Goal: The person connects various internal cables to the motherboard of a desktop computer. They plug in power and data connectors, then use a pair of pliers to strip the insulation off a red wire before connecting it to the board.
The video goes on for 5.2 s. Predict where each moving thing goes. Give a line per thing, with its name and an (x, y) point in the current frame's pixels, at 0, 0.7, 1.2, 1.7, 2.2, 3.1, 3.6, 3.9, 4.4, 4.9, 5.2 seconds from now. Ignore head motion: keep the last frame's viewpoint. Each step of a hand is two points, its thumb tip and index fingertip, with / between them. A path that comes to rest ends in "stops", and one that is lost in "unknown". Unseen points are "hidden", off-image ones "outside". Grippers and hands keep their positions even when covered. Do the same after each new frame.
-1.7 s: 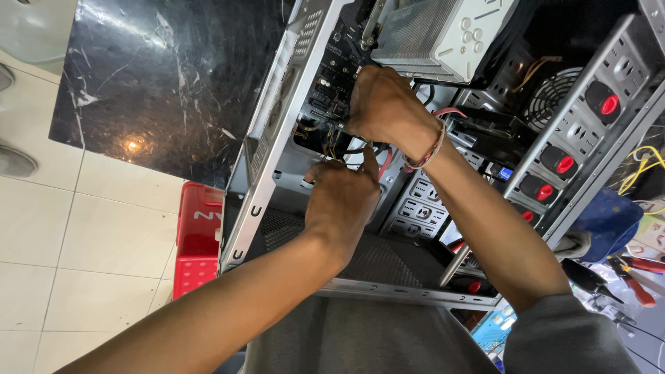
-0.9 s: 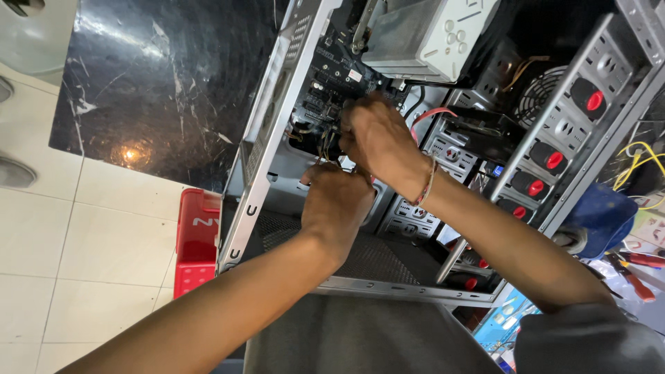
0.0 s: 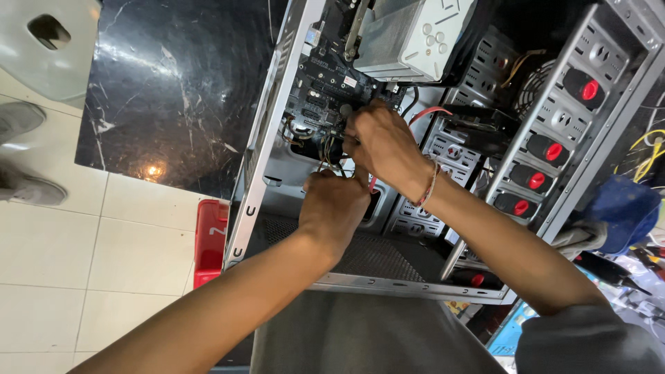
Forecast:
bundle of thin front-panel wires: (332, 152) (364, 152) (370, 152) (372, 158) (371, 160) (368, 158) (379, 161) (379, 161) (375, 160) (360, 157) (351, 156)
left hand: (330, 207)/(345, 187) (344, 184)/(351, 135) (358, 164)/(362, 128) (360, 166)/(371, 154) (358, 168)/(367, 154) (343, 152)/(350, 146) (374, 137)/(365, 164) (378, 136)/(364, 168) (370, 136)/(364, 167) (315, 179)/(315, 192) (315, 203)/(319, 201)
right hand: (356, 149)/(354, 141) (381, 134)/(372, 129) (382, 167)/(372, 151) (380, 171)/(380, 157) (377, 171)/(378, 159) (401, 138)/(396, 132) (396, 151)/(391, 147) (395, 149)/(391, 147) (390, 145)/(386, 142) (392, 152)/(385, 150) (375, 157)/(372, 154)

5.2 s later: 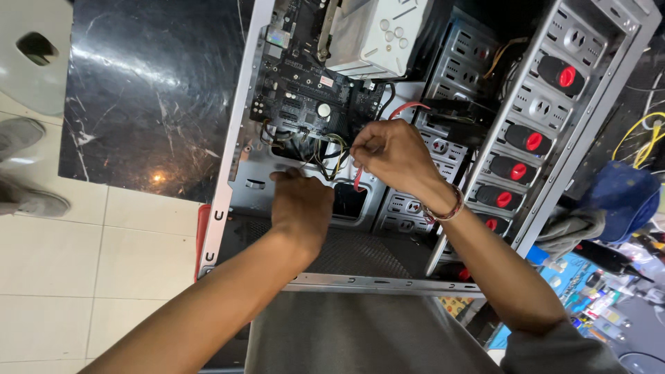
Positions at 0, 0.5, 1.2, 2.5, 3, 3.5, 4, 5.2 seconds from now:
bundle of thin front-panel wires: (334, 156) (324, 155) (323, 151) (319, 155) (318, 155) (321, 151) stops
left hand: (302, 204)/(306, 202) (298, 213)/(298, 195) (299, 207)/(296, 195) (304, 202)/(292, 199) (305, 205)/(291, 201) (304, 204)/(293, 199) (303, 204)/(292, 201) (302, 193)/(299, 181)
right hand: (356, 156)/(354, 153) (340, 150)/(342, 156) (333, 146)/(345, 149) (330, 153)/(340, 151) (329, 155)/(336, 151) (333, 145)/(339, 148) (327, 146)/(332, 148) (329, 151)/(331, 148)

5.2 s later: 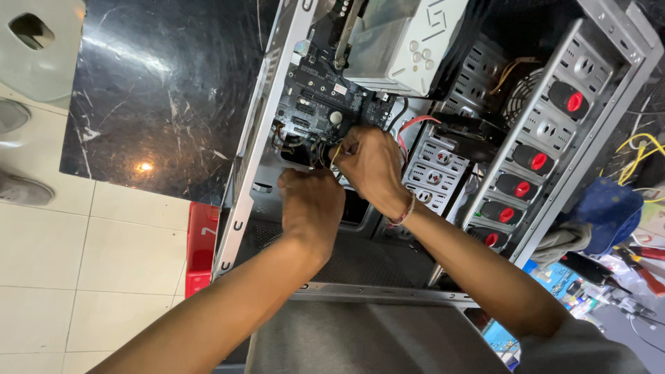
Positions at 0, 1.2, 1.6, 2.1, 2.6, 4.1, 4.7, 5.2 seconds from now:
bundle of thin front-panel wires: (329, 156) (342, 159) (341, 165) (338, 166) (347, 155) (338, 157) (329, 157) (325, 160)
left hand: (309, 198)/(305, 186) (306, 182)/(309, 180) (302, 174)/(311, 180) (307, 167)/(311, 180) (318, 171)/(320, 175) (341, 200)/(335, 194) (330, 216)/(328, 185) (326, 216)/(337, 175)
right hand: (339, 158)/(340, 155) (362, 153)/(359, 143) (360, 173)/(347, 148) (344, 175)/(339, 165) (359, 142)/(354, 128) (346, 137)/(340, 134) (337, 147)/(343, 142) (334, 154)/(343, 158)

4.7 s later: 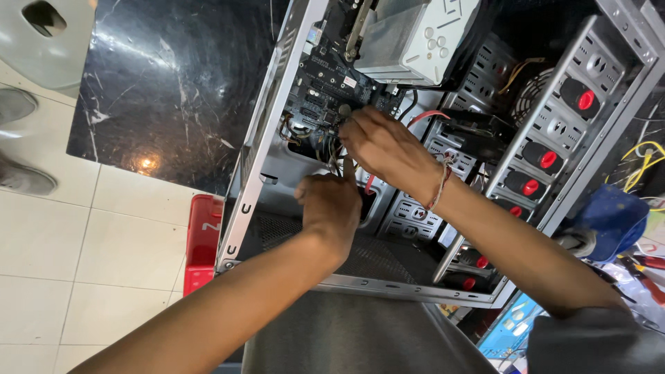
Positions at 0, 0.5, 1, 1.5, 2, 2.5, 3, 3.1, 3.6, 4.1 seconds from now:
left hand: (334, 212)/(333, 180) (330, 211)/(342, 171) (334, 215)/(341, 179) (334, 210)/(326, 191) (335, 204)/(321, 194) (330, 200)/(320, 191) (333, 203)/(328, 173) stops
right hand: (344, 141)/(350, 137) (341, 147)/(349, 152) (349, 161)/(352, 147) (350, 152)/(352, 145) (345, 152)/(349, 146) (345, 154)/(349, 150) (342, 156)/(348, 149) (339, 155)/(347, 148) (355, 147)/(358, 150) (358, 154)/(358, 164)

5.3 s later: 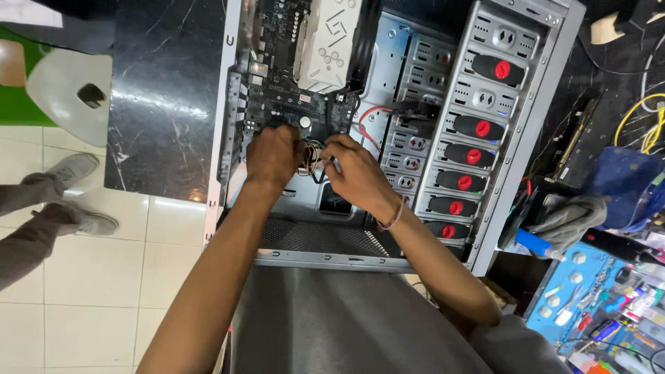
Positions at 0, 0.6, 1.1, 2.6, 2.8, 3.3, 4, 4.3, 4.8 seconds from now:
bundle of thin front-panel wires: (313, 159) (310, 158) (317, 160) (315, 163) (330, 175) (330, 181) stops
left hand: (297, 155)/(299, 150) (296, 146)/(300, 141) (304, 144)/(294, 140) (297, 198)/(299, 179) (322, 199)/(321, 187) (444, 255)/(456, 254) (467, 250)/(465, 244) (485, 233)/(485, 232) (476, 232)/(477, 229)
right hand: (328, 163)/(322, 160) (324, 165)/(320, 163) (328, 175)/(326, 164) (340, 182)/(341, 177) (355, 190)/(359, 171) (469, 286)/(468, 279) (499, 269)/(505, 259) (499, 254)/(512, 242) (502, 270)/(516, 259)

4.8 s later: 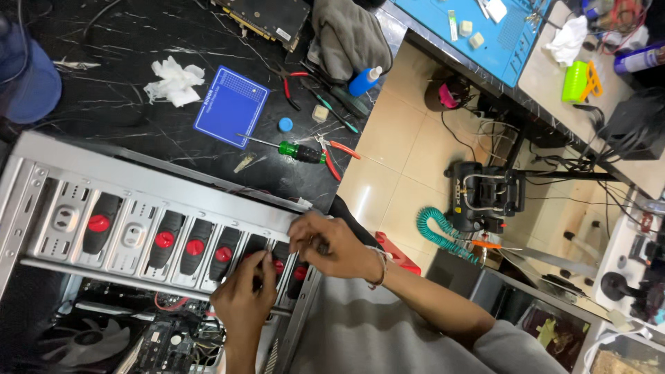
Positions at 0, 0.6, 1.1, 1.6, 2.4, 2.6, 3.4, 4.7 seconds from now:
red and black power lead with white connectors: hidden (304, 174) (319, 198) (304, 201) (286, 204) (281, 205) (303, 195) (294, 207)
left hand: (267, 256)/(264, 254) (258, 255)/(252, 254) (258, 253)/(254, 255) (227, 287)/(187, 307) (286, 281)/(238, 272) (321, 227)/(309, 216) (327, 264)/(328, 233) (336, 237)/(327, 240)
right hand: (307, 245)/(292, 237) (305, 225)/(305, 243) (337, 193)/(327, 191) (322, 231)/(315, 215) (315, 222)/(316, 206) (303, 202)/(313, 211) (315, 179)/(323, 182) (307, 205)/(299, 198)

